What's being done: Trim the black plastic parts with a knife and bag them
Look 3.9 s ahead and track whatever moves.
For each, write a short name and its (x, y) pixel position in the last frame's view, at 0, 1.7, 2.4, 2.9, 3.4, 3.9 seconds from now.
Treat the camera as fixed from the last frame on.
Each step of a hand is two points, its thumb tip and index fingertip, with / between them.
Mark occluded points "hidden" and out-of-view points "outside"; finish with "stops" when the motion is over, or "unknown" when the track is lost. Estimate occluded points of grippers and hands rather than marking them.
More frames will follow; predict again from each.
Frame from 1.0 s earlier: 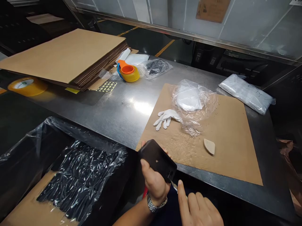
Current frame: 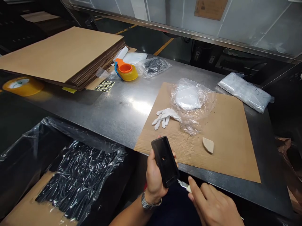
black plastic housing: (165, 161) hidden (186, 172) (185, 184) (185, 180) (185, 177)
utility knife: (190, 190) (194, 204) (189, 185) (200, 165) (205, 168) (202, 175)
right hand: (193, 194)/(190, 179) (188, 188)/(186, 207) (178, 190)/(188, 192) (189, 168)/(189, 164) (194, 169)/(195, 157) (190, 182)/(191, 159)

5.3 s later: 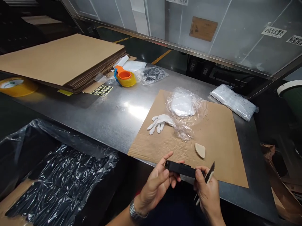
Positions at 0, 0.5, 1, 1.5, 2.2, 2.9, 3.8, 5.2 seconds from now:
black plastic housing: (181, 170) (170, 188) (171, 196) (172, 197) stops
utility knife: (205, 182) (201, 193) (192, 185) (191, 184) (189, 184) (194, 185) (192, 190) (193, 187)
left hand: (169, 167)/(172, 153) (170, 166)/(175, 163) (174, 172)/(178, 167) (175, 174)/(178, 169) (176, 173)/(178, 169) (175, 173)/(178, 170) (176, 175)/(178, 169) (175, 176)/(180, 176)
right hand: (195, 171)/(195, 170) (200, 181)/(190, 181) (192, 185)/(193, 197) (189, 183)/(194, 197) (188, 182)/(194, 197) (193, 188)/(187, 184) (193, 191)/(191, 195) (194, 188)/(192, 188)

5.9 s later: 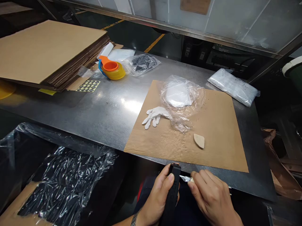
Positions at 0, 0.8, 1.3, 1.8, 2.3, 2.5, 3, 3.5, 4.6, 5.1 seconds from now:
black plastic housing: (172, 193) (172, 193) (173, 193) (173, 189) (172, 167) (169, 159) (180, 154) (184, 159) (177, 154) (181, 146)
utility knife: (191, 180) (193, 171) (202, 160) (190, 175) (218, 148) (216, 151) (220, 154) stops
left hand: (173, 172)/(179, 167) (173, 170)/(178, 165) (174, 171)/(179, 164) (173, 170)/(175, 161) (161, 153)/(164, 151) (149, 145)/(159, 147) (151, 152)/(155, 149) (152, 163)/(155, 157) (162, 160)/(164, 152) (177, 152)/(174, 142)
right hand: (192, 182)/(191, 181) (196, 174)/(194, 177) (191, 156)/(195, 168) (179, 170)/(180, 177) (210, 142)/(210, 142) (206, 145)/(206, 140) (194, 159)/(189, 151) (197, 155)/(193, 149) (184, 138)/(179, 132) (179, 102)/(180, 101)

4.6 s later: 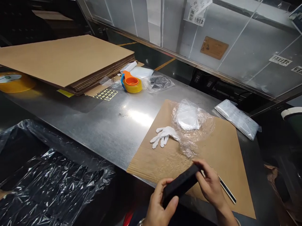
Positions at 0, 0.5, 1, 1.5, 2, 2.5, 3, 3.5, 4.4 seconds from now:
black plastic housing: (182, 183) (183, 172) (183, 169) (182, 172) (182, 172) (182, 172) (182, 172) (183, 171) (176, 185)
small clear plastic bag: hidden hidden hidden (197, 143) (193, 165) (195, 171) (186, 168) (175, 162) (170, 168)
left hand: (175, 195)/(175, 183) (183, 181)/(179, 167) (182, 167)/(182, 156) (196, 134)/(193, 123) (198, 149)/(194, 153) (198, 169)/(194, 169) (177, 163)/(177, 167) (164, 163)/(169, 160) (175, 185)/(181, 181)
right hand: (195, 169)/(191, 162) (189, 126)/(190, 125) (187, 121)/(187, 119) (203, 137)/(200, 144) (205, 158)/(199, 157) (196, 167)/(200, 172) (189, 165)/(192, 170) (189, 176)/(190, 181) (185, 195)/(184, 185)

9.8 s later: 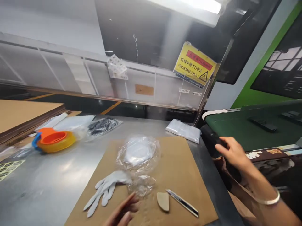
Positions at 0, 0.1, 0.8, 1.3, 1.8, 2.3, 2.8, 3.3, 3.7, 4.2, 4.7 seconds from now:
black plastic housing: (212, 140) (192, 159) outside outside outside outside outside outside outside outside outside
beige wedge-shaped pad: (163, 202) (163, 202) outside outside outside outside outside outside (158, 201) (148, 207) (152, 205)
right hand: (217, 146)/(217, 142) (198, 168)/(198, 156) outside outside unknown

